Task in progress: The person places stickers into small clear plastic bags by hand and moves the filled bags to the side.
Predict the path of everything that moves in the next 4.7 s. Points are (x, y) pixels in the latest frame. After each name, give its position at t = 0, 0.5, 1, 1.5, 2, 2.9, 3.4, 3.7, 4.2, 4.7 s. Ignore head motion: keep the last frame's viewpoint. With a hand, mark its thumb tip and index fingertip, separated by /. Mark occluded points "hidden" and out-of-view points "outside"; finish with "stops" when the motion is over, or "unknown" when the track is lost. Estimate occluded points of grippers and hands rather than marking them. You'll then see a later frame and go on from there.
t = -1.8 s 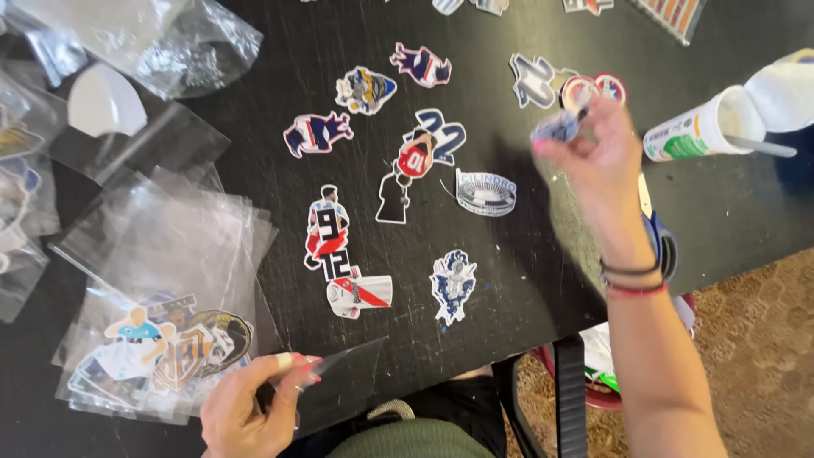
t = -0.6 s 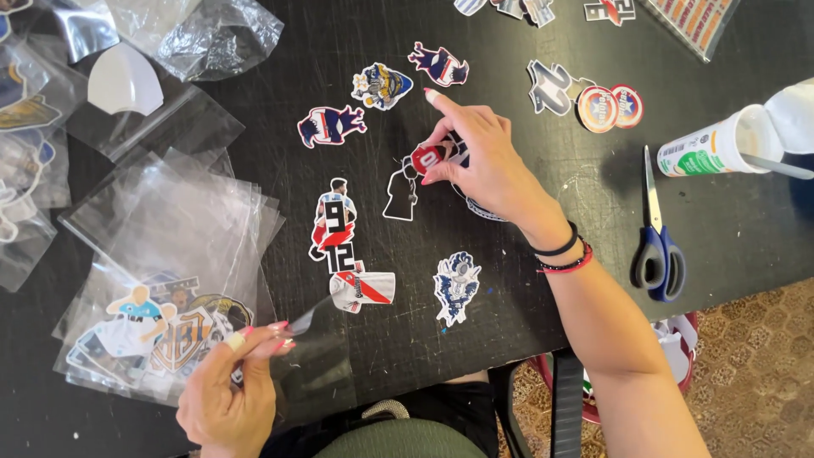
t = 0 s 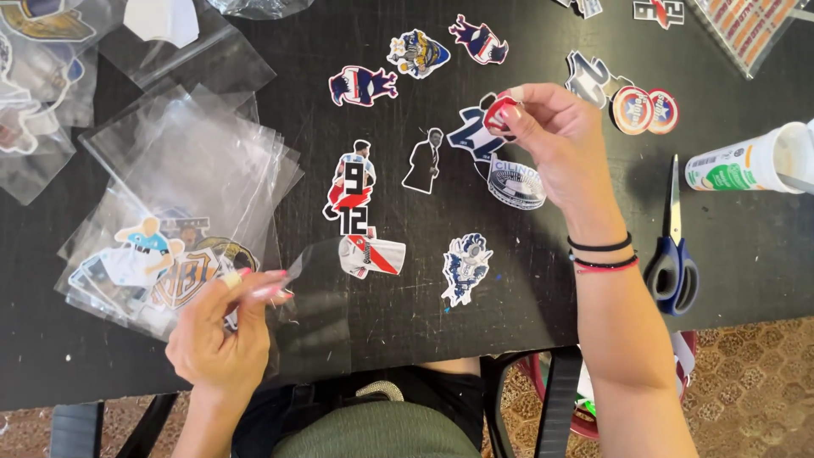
red number 10 player sticker: (501, 116) (453, 174) (444, 184) stops
black and red 9-12 sticker: (352, 200) (352, 200) (355, 197) (462, 88) (502, 80) (569, 66) (439, 236) (417, 256) (422, 254) (409, 290)
small black and red 9-12 sticker: (658, 11) (658, 11) (658, 11) (658, 11) (649, 19) (589, 60) (453, 227) (431, 246) (435, 245) hidden
small clear plastic bag: (310, 305) (310, 307) (308, 307) (311, 328) (311, 310) (343, 303) (367, 323) (374, 331) (369, 331) (369, 338)
left hand: (256, 283)/(242, 281) (258, 280)/(219, 277) (256, 278)/(220, 276) (252, 284)/(218, 277) (265, 268)/(227, 263) (326, 263)/(318, 243) (370, 302)/(351, 265) (374, 315)/(360, 275) (374, 323)/(361, 277) (372, 317)/(352, 270)
right hand: (507, 112)/(507, 100) (457, 181)/(459, 143) (355, 230)/(343, 127) (483, 61)/(493, 13) (639, 16)/(709, 6) (553, 87)/(571, 39) (409, 268)/(400, 198) (393, 285)/(380, 228) (390, 279)/(389, 220) (384, 315)/(366, 261)

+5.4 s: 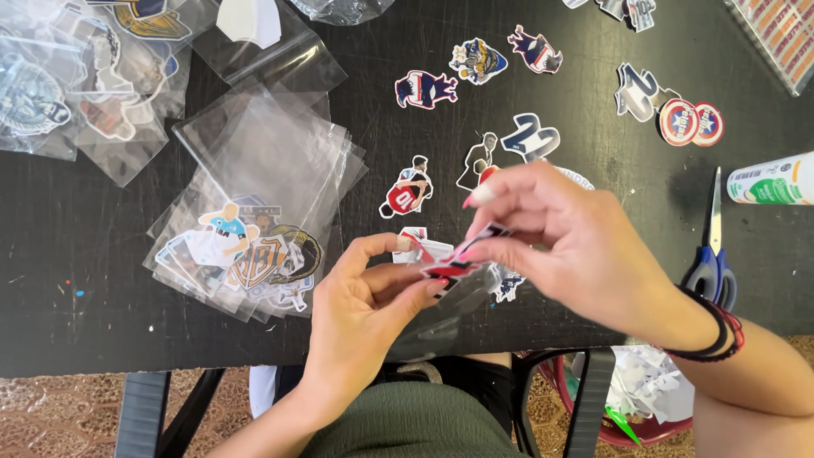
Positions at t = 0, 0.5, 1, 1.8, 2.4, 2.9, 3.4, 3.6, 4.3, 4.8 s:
black and red 9-12 sticker: (460, 261) (435, 301) (422, 309) (476, 320) (451, 329) (428, 336) (270, 337) (225, 353) (245, 279) (257, 233)
small clear plastic bag: (443, 318) (436, 318) (427, 315) (479, 313) (455, 307) (434, 319) (296, 285) (262, 296) (257, 314) (257, 314)
clear bag with white-backed blue and gold shield sticker: (252, 23) (252, 23) (252, 23) (252, 23) (252, 23) (252, 23) (252, 23) (253, 15) (274, 216) (86, 95)
left hand: (437, 286)/(413, 253) (429, 294)/(401, 259) (421, 286)/(398, 258) (456, 368)/(421, 273) (425, 319)/(400, 287) (419, 323)/(393, 262) (251, 285)/(217, 225) (210, 271)/(164, 207) (154, 226)/(164, 162) (1, 29)/outside
right hand: (473, 260)/(478, 209) (461, 295)/(449, 217) (468, 298)/(462, 207) (558, 334)/(541, 322) (474, 351)/(495, 222) (464, 305)/(474, 262) (344, 132)/(325, 102) (334, 91)/(275, 63) (184, 116)/(185, 87) (421, 106)/(403, 93)

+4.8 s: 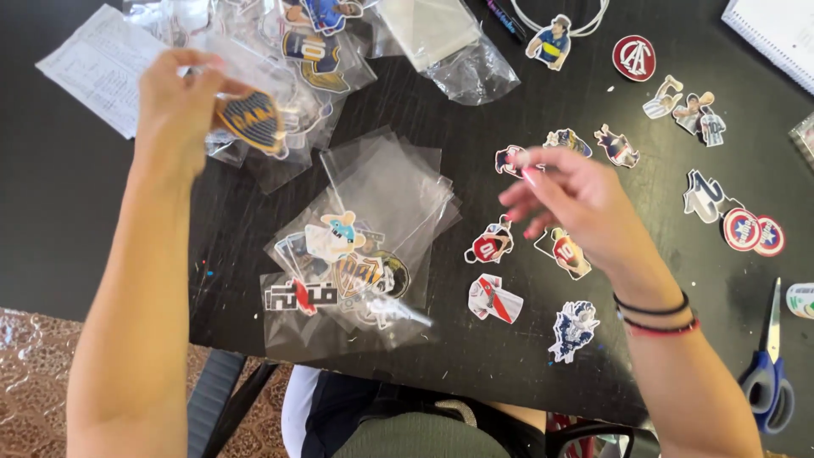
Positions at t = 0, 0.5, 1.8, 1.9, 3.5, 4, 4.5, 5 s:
small clear plastic bag: (341, 313) (338, 310) (365, 236) stops
clear bag with white-backed blue and gold shield sticker: (251, 120) hidden (252, 93) stops
pack of clear plastic bags: (448, 38) (448, 38) hidden hidden (405, 14) (435, 0) (470, 82) (470, 82)
small clear plastic bag: hidden hidden hidden hidden hidden outside (590, 70) (642, 357)
right hand: (527, 178)/(510, 164) (395, 346)/(388, 308) (568, 336)/(575, 311) (576, 336)/(582, 316) (419, 23)/(422, 25) outside (723, 23)/(669, 77) (742, 330)/(759, 323)

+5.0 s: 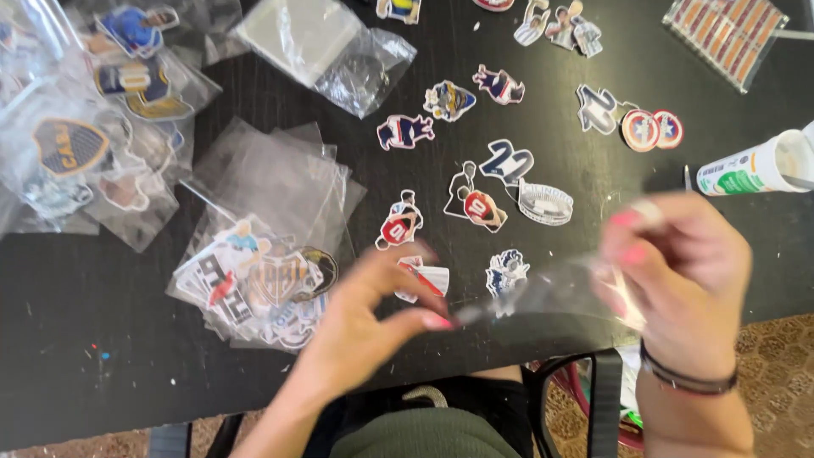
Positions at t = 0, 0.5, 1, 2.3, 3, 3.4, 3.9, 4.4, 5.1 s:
small clear plastic bag: (541, 295) (553, 356) (511, 359) (466, 361) (406, 383) (374, 356) (381, 341) (389, 342) (388, 342)
left hand: (447, 321)/(417, 283) (504, 403)/(517, 331) (451, 380)/(458, 336) (374, 364)/(347, 351) (353, 367)/(366, 342) (450, 338)/(455, 346) (449, 335)/(449, 345) (440, 337)/(445, 343) (440, 338)/(443, 347)
right hand: (618, 241)/(631, 228) (622, 324)/(625, 312) (572, 329)/(576, 306) (554, 336)/(567, 320) (549, 245)/(561, 205) (500, 179)/(525, 106) (520, 186)/(511, 100) (518, 164)/(519, 93) (502, 187)/(499, 112)

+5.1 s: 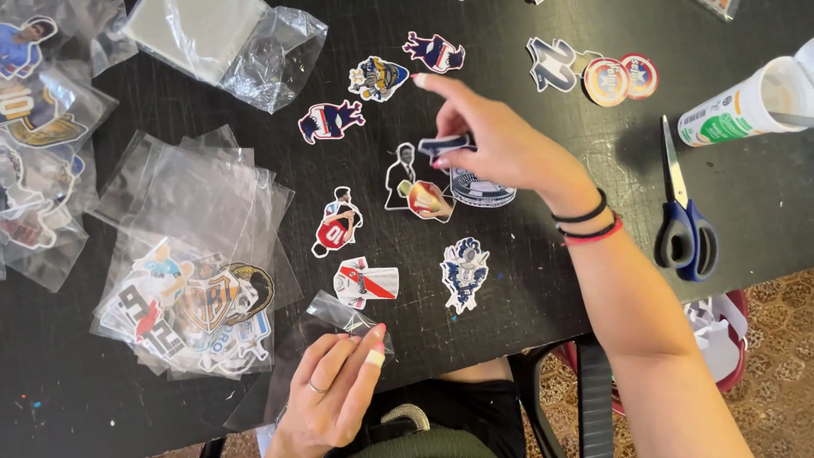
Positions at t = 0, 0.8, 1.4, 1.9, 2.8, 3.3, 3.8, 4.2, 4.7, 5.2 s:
small clear plastic bag: (312, 359) (310, 359) (320, 367) (317, 378) (324, 362) (324, 367) (335, 354) (342, 362) (375, 363) (357, 362)
navy number 22 sticker: (445, 145) (524, 97) (584, 245) (591, 244) (513, 319) (450, 277) (415, 244) (409, 252) (399, 239) (402, 210)
navy number 22 sticker: (552, 65) (535, 79) (582, 233) (582, 242) (508, 325) (447, 283) (413, 248) (406, 257) (396, 244) (402, 213)
left hand: (376, 345)/(373, 357) (374, 348)/(369, 358) (388, 364)/(385, 379) (375, 388)/(373, 394) (401, 356)/(413, 350) (410, 365)/(438, 355) (429, 364)/(439, 366) (422, 370)/(428, 354) (383, 323)/(386, 309) (368, 307)/(348, 273)
right hand: (440, 167)/(420, 81) (505, 122)/(541, 24) (561, 262)/(605, 186) (566, 258)/(605, 192) (510, 332)/(515, 322) (477, 300)/(455, 278) (413, 317)/(411, 236) (417, 307)/(408, 243) (396, 319)/(391, 239) (389, 309)/(401, 212)

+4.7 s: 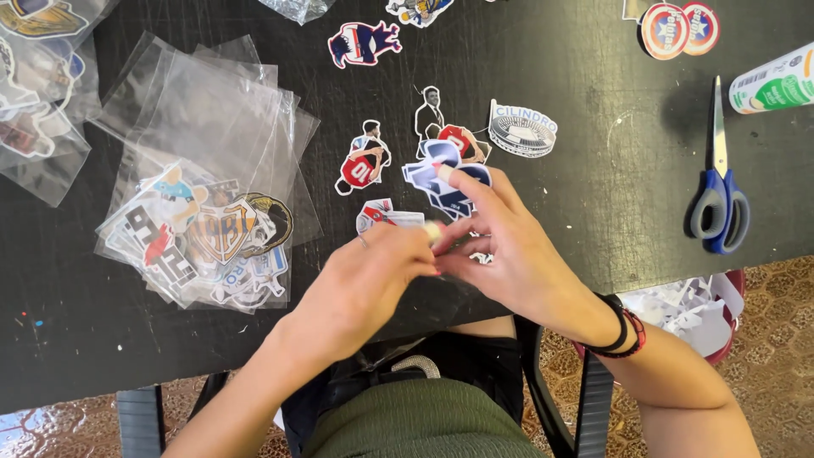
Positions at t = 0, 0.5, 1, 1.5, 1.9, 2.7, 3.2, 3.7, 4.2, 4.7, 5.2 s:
small clear plastic bag: (413, 303) (395, 300) (388, 310) (388, 314) (383, 315) (390, 314) (393, 308) (390, 305) (453, 273) (410, 242) (403, 257)
navy number 22 sticker: (449, 177) (464, 142) (448, 160) (470, 240) (466, 227) (445, 235) (425, 250) (400, 273) (455, 259) (431, 210) (409, 219)
navy number 22 sticker: (443, 183) (458, 147) (442, 165) (465, 246) (461, 235) (442, 243) (426, 258) (401, 280) (455, 264) (428, 216) (405, 224)
left hand: (426, 263)/(433, 247) (408, 246)/(388, 210) (426, 266)/(386, 241) (418, 265)/(391, 224) (422, 275)/(403, 225) (421, 271)/(399, 223) (418, 256)/(387, 217) (403, 242)/(381, 229) (433, 312)/(416, 241) (370, 287)/(378, 262) (378, 291)/(360, 249)
right hand: (434, 262)/(436, 178) (430, 250)/(458, 145) (433, 260)/(440, 158) (498, 248)/(469, 242) (484, 242)/(492, 223) (455, 246)/(452, 222) (446, 250)/(438, 223) (417, 292)/(422, 266) (510, 246)/(510, 239) (574, 187)/(582, 117) (438, 212)/(445, 172)

